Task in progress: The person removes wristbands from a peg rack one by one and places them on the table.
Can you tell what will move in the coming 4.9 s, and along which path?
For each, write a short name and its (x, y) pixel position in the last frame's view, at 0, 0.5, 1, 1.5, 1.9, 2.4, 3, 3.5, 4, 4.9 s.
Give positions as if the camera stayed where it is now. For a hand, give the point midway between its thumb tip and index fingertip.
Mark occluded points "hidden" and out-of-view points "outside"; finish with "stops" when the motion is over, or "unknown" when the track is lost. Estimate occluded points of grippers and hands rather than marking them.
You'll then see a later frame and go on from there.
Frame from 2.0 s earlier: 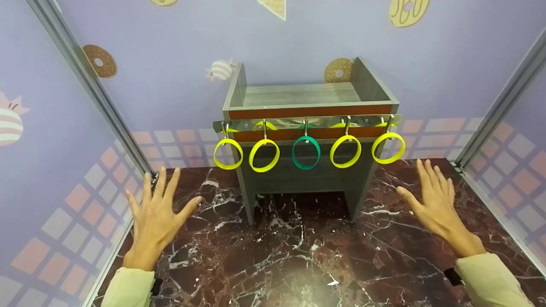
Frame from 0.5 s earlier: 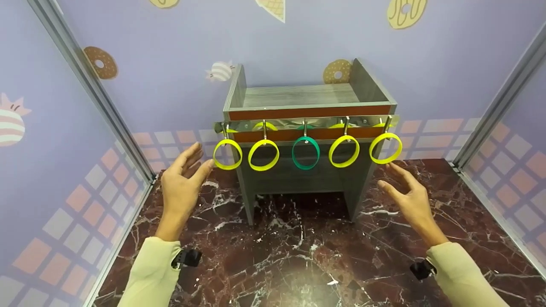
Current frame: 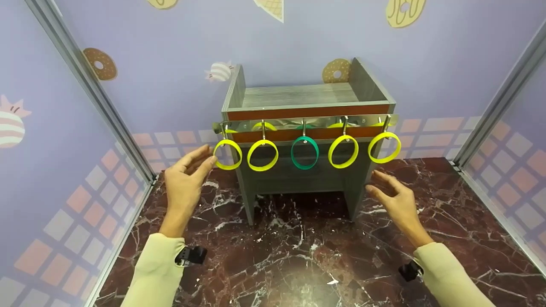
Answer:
yellow wristband: (227, 154) (228, 155) (225, 155) (221, 149) (217, 143) (206, 148) (196, 161) (204, 181) (213, 199) (232, 219)
left hand: (210, 150) (214, 153) (211, 151) (205, 145) (200, 141) (189, 146) (180, 161) (191, 180) (201, 197) (219, 215)
right hand: (368, 176) (364, 180) (360, 182) stops

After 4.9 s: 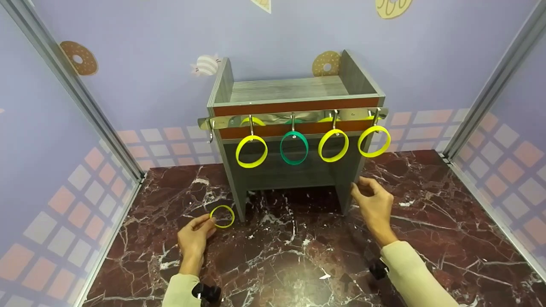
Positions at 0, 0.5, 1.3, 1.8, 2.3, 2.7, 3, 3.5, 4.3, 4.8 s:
left hand: (210, 213) (211, 218) (209, 221) (210, 207) (214, 191) (221, 180) (228, 169) (238, 158) (237, 154) (236, 152)

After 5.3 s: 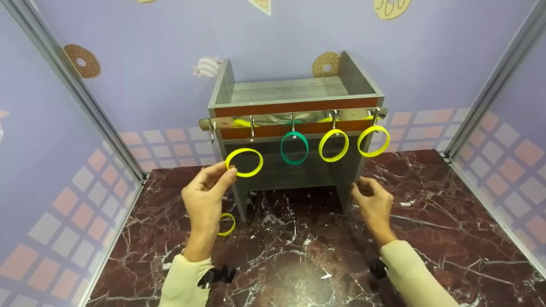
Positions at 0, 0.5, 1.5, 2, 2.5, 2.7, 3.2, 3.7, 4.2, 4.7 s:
yellow wristband: (244, 162) (229, 179) (210, 203) (202, 213) (199, 218) (199, 221) (200, 225) stops
left hand: (229, 164) (216, 180) (198, 204) (191, 213) (186, 219) (186, 221) (187, 225) (189, 226) (188, 222) (196, 209)

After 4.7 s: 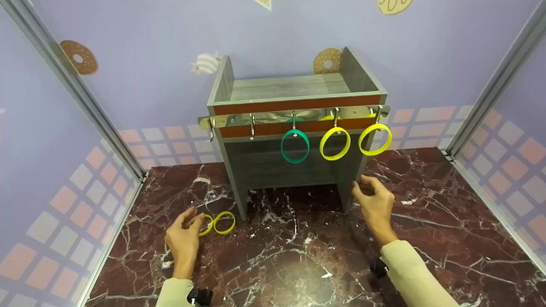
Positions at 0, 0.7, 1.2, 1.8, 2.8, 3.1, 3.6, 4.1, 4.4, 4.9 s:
left hand: (195, 207) (207, 193) (222, 185) (231, 182) stops
right hand: (353, 178) (352, 178) (353, 178) (352, 178) (353, 178) (352, 177) (353, 179) (362, 166) (371, 156) (377, 145)

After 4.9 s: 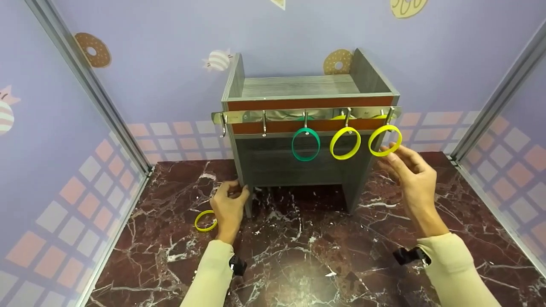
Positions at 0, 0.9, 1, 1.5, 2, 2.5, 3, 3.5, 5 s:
yellow wristband: (386, 141) (390, 140) (390, 140) (392, 144) (393, 150) (390, 159) (387, 170) (385, 180) (369, 209)
right hand: (386, 146) (398, 139) (399, 140) (401, 143) (400, 149) (398, 157) (395, 168) (392, 178) (378, 206)

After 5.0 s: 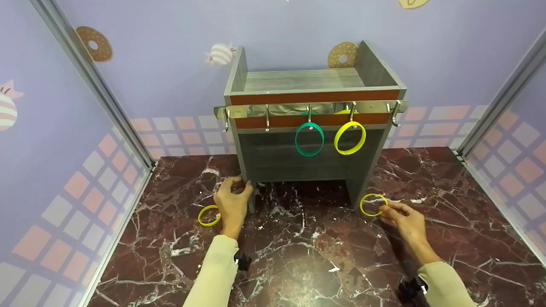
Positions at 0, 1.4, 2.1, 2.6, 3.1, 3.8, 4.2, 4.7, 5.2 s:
right hand: (382, 201) (381, 207) (383, 193) (378, 177) (369, 164) (359, 147) (356, 144) (357, 141) (362, 136)

